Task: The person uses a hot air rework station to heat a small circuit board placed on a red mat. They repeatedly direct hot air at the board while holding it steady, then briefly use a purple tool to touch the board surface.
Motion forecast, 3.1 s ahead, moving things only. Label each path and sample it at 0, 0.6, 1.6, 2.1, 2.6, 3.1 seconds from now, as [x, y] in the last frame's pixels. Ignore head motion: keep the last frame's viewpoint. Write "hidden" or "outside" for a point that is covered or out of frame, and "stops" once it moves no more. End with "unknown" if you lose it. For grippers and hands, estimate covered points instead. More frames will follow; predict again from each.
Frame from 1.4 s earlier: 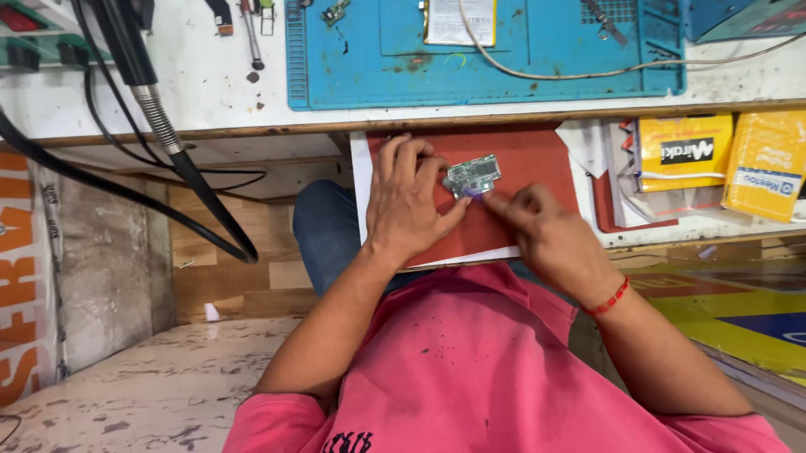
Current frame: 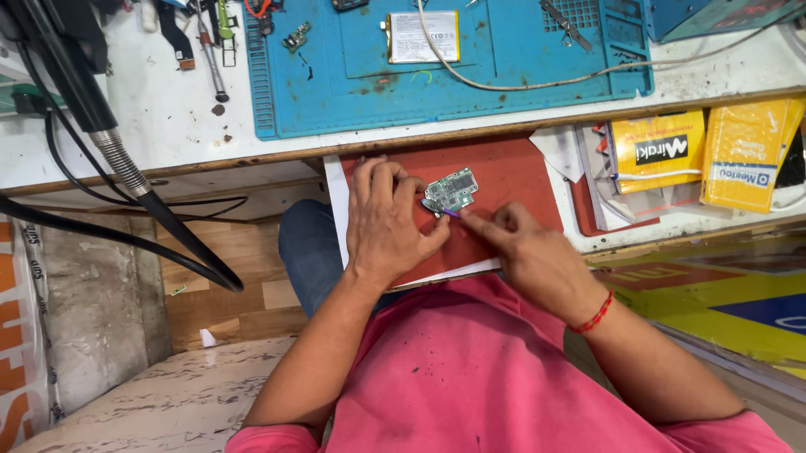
small purple-handled brush: [452, 214] [470, 210] [472, 183] [469, 195] [453, 208] [466, 206]

